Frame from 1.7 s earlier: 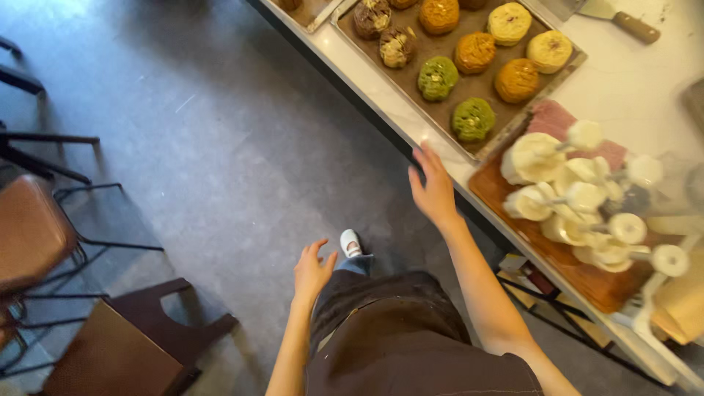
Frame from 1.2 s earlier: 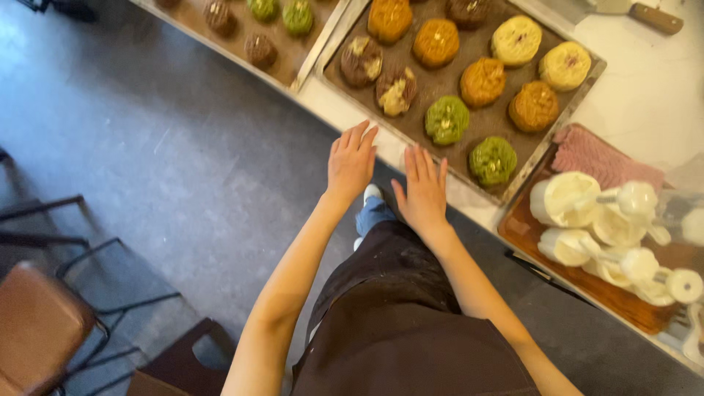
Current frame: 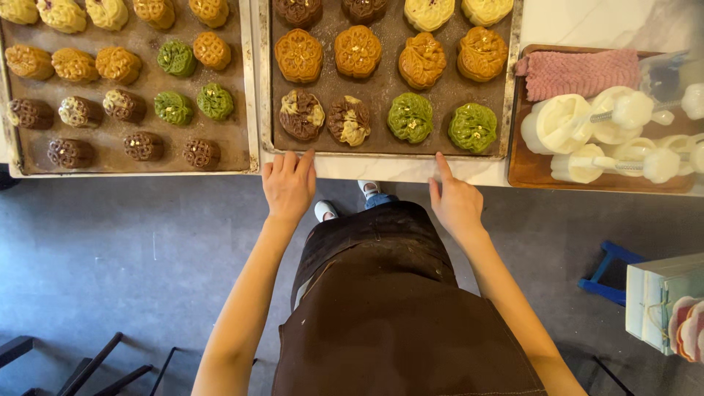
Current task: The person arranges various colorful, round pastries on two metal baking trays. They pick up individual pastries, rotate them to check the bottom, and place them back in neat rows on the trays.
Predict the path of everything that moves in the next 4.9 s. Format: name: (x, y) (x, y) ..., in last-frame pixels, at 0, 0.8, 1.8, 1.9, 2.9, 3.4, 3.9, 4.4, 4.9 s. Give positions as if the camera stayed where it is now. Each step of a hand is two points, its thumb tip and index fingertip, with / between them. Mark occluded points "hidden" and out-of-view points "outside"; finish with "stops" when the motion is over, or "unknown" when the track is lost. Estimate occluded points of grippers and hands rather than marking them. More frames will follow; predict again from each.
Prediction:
large marbled brown mooncake: (349, 120) (349, 120) (349, 120) (349, 120) (337, 140) (354, 142) stops
large green mooncake: (410, 118) (410, 118) (410, 118) (410, 118) (429, 148) (409, 143) stops
large golden mooncake: (357, 52) (357, 52) (357, 52) (357, 52) (357, 52) (357, 52) (357, 52) (362, 61) (360, 75)
large golden mooncake: (421, 61) (421, 61) (421, 61) (421, 61) (421, 61) (421, 61) (421, 61) (423, 76) (417, 83)
left hand: (312, 164)/(311, 149) (225, 292)/(235, 282) (353, 166)/(359, 114) (355, 166)/(361, 112) (317, 151)/(342, 108) (368, 169)/(372, 114) (376, 102)/(356, 31) (376, 83)/(333, 22) (372, 102)/(354, 34)
right hand: (432, 181)/(441, 155) (275, 290)/(252, 287) (390, 159)/(422, 103) (390, 160)/(423, 102) (454, 151)/(424, 136) (393, 165)/(423, 121) (393, 106)/(438, 45) (413, 94)/(445, 55) (394, 109)/(436, 43)

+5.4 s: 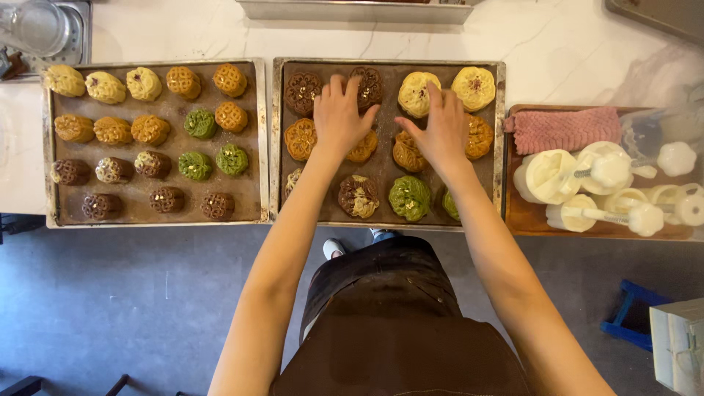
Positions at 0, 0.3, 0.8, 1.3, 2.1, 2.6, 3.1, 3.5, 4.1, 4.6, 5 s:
large chocolate mooncake: (363, 87) (362, 86) (347, 104) (357, 132) (356, 94) stops
large pale yellow mooncake: (418, 93) (418, 90) (456, 93) (457, 128) (412, 95) stops
large chocolate mooncake: (304, 93) (304, 93) (304, 93) (304, 93) (304, 93) (306, 89) (340, 137) (359, 160) (304, 80) (304, 90) (304, 90)
large pale yellow mooncake: (473, 88) (473, 88) (473, 88) (473, 88) (473, 88) (477, 80) (474, 152) (457, 167) (474, 76) (469, 83) (469, 83)
left hand: (374, 111)/(355, 76) (374, 110)/(367, 52) (315, 105)/(362, 81) (320, 136)/(366, 99) (370, 111)/(358, 61) (316, 107)/(296, 61) (296, 132)/(355, 110) (324, 160)/(371, 120) (315, 97)/(293, 54) (326, 147)/(300, 109) (320, 144)/(291, 103)
right hand: (396, 123)/(433, 80) (403, 117)/(426, 58) (498, 86)/(434, 84) (500, 120)/(428, 112) (395, 119)/(423, 65) (457, 101)/(481, 62) (512, 146)/(443, 129) (497, 160)/(429, 138) (457, 97)/(491, 58) (448, 156)/(488, 104) (451, 147)/(497, 100)

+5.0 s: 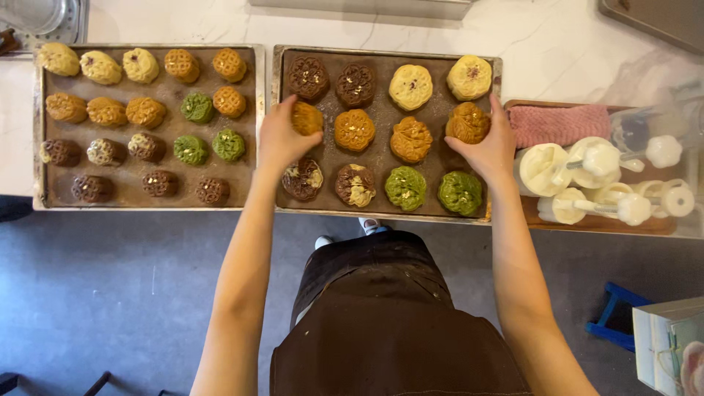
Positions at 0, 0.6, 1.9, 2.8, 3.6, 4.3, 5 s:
large golden mooncake: (305, 120) (330, 163) (331, 156) (301, 129) stops
large golden mooncake: (468, 123) (478, 169) (459, 165) (470, 125) stops
large marbled brown mooncake: (301, 178) (301, 178) (301, 178) (301, 178) (295, 188) (347, 205) (310, 179)
large green mooncake: (460, 192) (460, 192) (460, 192) (460, 192) (488, 190) (439, 208) (466, 188)
left hand: (320, 136)/(292, 94) (291, 153)/(349, 132) (342, 159)/(337, 128) (326, 197)/(286, 150) (269, 188)/(301, 161) (321, 209)/(364, 176) (326, 202)/(294, 151)
right hand: (448, 142)/(493, 97) (523, 161)/(446, 160) (484, 167)/(456, 131) (449, 182)/(489, 144) (515, 194)/(477, 168) (454, 218)/(429, 185) (448, 201)/(490, 161)

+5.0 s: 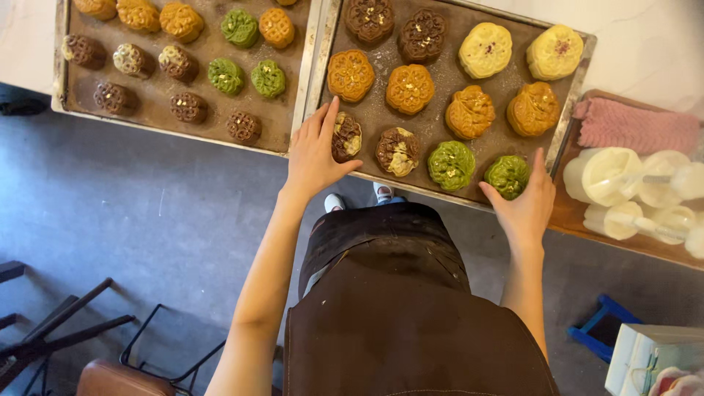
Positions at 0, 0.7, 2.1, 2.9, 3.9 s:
large golden mooncake: (351, 75) (349, 76) (334, 42) (336, 51) (317, 50)
left hand: (355, 165)/(332, 102) (362, 106)/(335, 24) (345, 103)/(352, 18) (349, 100)/(355, 36) (295, 56)/(280, 12)
right hand: (484, 187)/(542, 152) (433, 136)/(440, 101) (345, 102)/(383, 37) (373, 91)/(404, 42) (408, 95)/(422, 67)

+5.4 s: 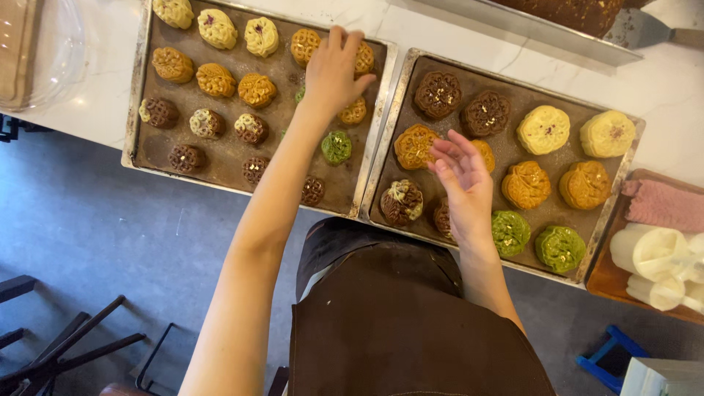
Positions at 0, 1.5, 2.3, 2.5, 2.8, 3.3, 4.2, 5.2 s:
small golden mooncake: (359, 57) (399, 76) (392, 75) (389, 77) (393, 88) (366, 79) (334, 43) (334, 43)
small golden mooncake: (306, 46) (306, 46) (306, 46) (306, 46) (306, 46) (306, 46) (300, 68) (316, 53)
left hand: (371, 79)/(355, 34) (403, 102)/(411, 46) (398, 98)/(397, 46) (398, 101)/(395, 49) (401, 108)/(399, 57) (371, 99)/(365, 56) (305, 91)/(310, 63) (312, 73)/(336, 69)
right hand: (439, 165)/(450, 134) (429, 73)/(407, 58) (422, 70)/(403, 62) (417, 68)/(402, 56) (416, 78)/(415, 50) (420, 89)/(427, 62) (329, 105)/(346, 82) (365, 68)/(356, 66)

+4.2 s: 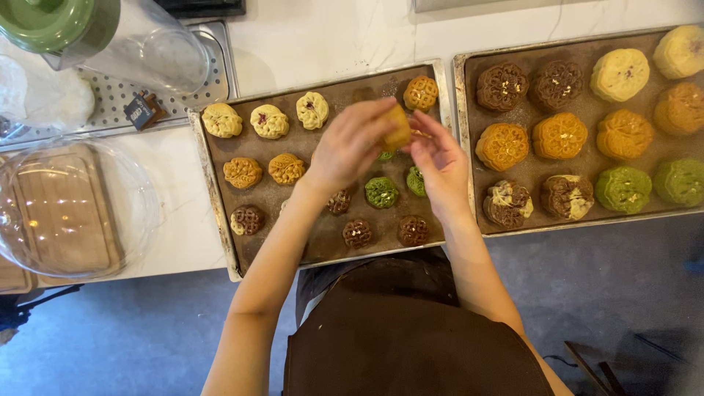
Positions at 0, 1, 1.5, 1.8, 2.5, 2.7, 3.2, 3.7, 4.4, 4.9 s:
small golden mooncake: (394, 126) (397, 106) (367, 101) (361, 97) stops
small green mooncake: (385, 152) (385, 152) (385, 152) (385, 152) (368, 157) (367, 162) (362, 150) (366, 141) stops
small green mooncake: (418, 180) (418, 180) (418, 180) (418, 180) (418, 180) (417, 173) (425, 174) (466, 190) (424, 177) (423, 179)
left hand: (383, 142)/(395, 117) (376, 121)/(408, 109) (364, 120)/(368, 82) (388, 144)/(388, 109) (355, 177)/(381, 137) (346, 171)/(386, 141) (341, 158)/(376, 128) (366, 160)/(369, 121) (382, 206)/(382, 168) (376, 208)/(389, 171)
right hand: (414, 145)/(417, 117) (422, 94)/(411, 96) (446, 118)/(443, 107) (449, 151)/(457, 130) (405, 197)/(427, 148) (404, 192)/(422, 144) (415, 187)/(440, 146) (495, 189)/(446, 157) (413, 189)/(430, 153) (404, 239)/(416, 199)

